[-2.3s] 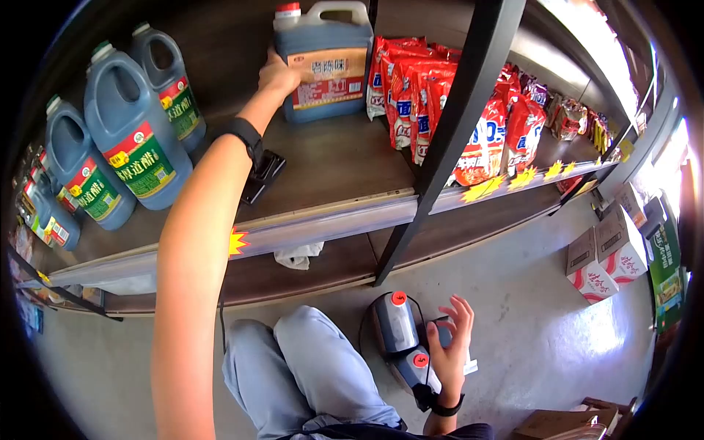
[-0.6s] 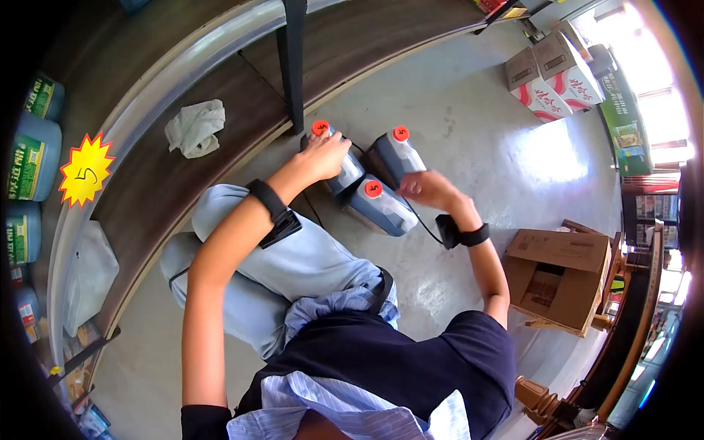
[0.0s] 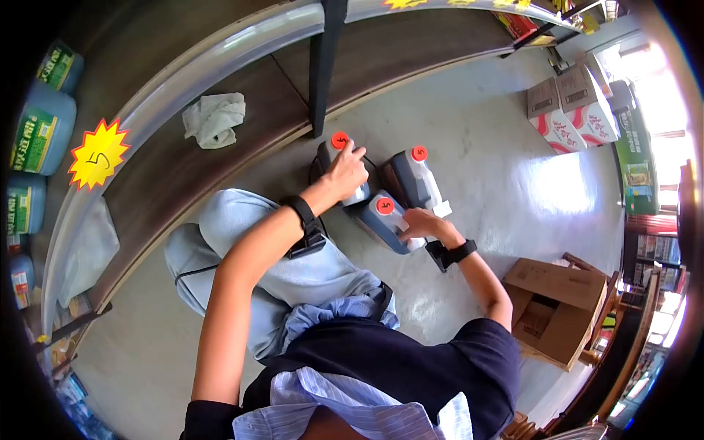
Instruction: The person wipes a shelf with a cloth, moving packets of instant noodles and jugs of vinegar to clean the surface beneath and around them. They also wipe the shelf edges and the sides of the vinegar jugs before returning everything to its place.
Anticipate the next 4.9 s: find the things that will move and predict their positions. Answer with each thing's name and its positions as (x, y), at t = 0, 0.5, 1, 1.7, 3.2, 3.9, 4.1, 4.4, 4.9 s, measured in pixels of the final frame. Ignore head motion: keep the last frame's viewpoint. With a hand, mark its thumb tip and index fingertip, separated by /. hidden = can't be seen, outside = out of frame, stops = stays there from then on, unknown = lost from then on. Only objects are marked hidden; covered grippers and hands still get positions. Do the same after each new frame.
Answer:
square vinegar jug with red cap: (343, 173) (325, 217) (72, 89) hidden hidden hidden hidden hidden hidden
square vinegar jug with red cap: (387, 222) (394, 229) (390, 225) (389, 224) (383, 232) (83, 128) hidden hidden hidden
left hand: (349, 180)/(351, 177) (317, 207)/(319, 200) unknown
right hand: (400, 241)/(407, 231) (394, 232)/(401, 232) (394, 231)/(399, 225) (395, 228)/(399, 224) (389, 232)/(405, 227) unknown

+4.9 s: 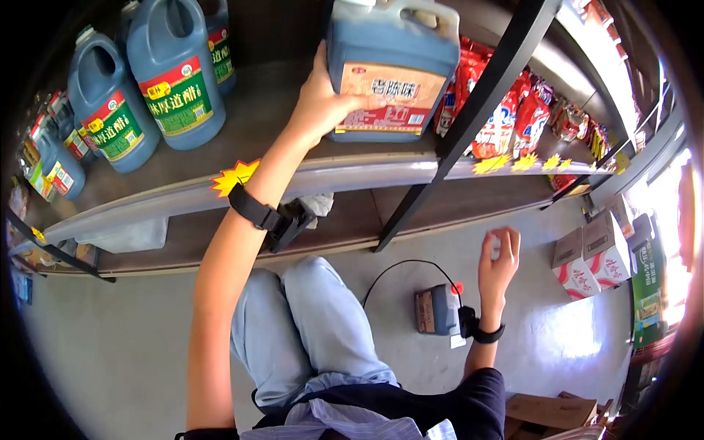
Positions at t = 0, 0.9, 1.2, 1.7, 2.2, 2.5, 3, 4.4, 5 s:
square vinegar jug with red cap: (387, 75) (409, 70) (409, 70) (409, 70) (409, 70) (409, 70) (409, 70) (364, 82) (267, 72)
square vinegar jug with red cap: (438, 309) (436, 317) (435, 319) (306, 205) (269, 77) (271, 60) (263, 55) (248, 39) hidden
left hand: (383, 107)/(337, 48) (389, 225)/(371, 184) (400, 336)/(383, 281) (303, 301)/(196, 178) (248, 126)/(196, 59) (258, 99)/(219, 62) (212, 176)/(193, 148) (294, 262)/(291, 245) (273, 221)/(267, 202)
right hand: (486, 227)/(491, 223) (442, 310)/(455, 310) (451, 321)/(468, 315) (593, 209)/(545, 166) outside/(306, 10) (280, 52)/(260, 2) (277, 104)/(239, 34) outside/(393, 11) outside

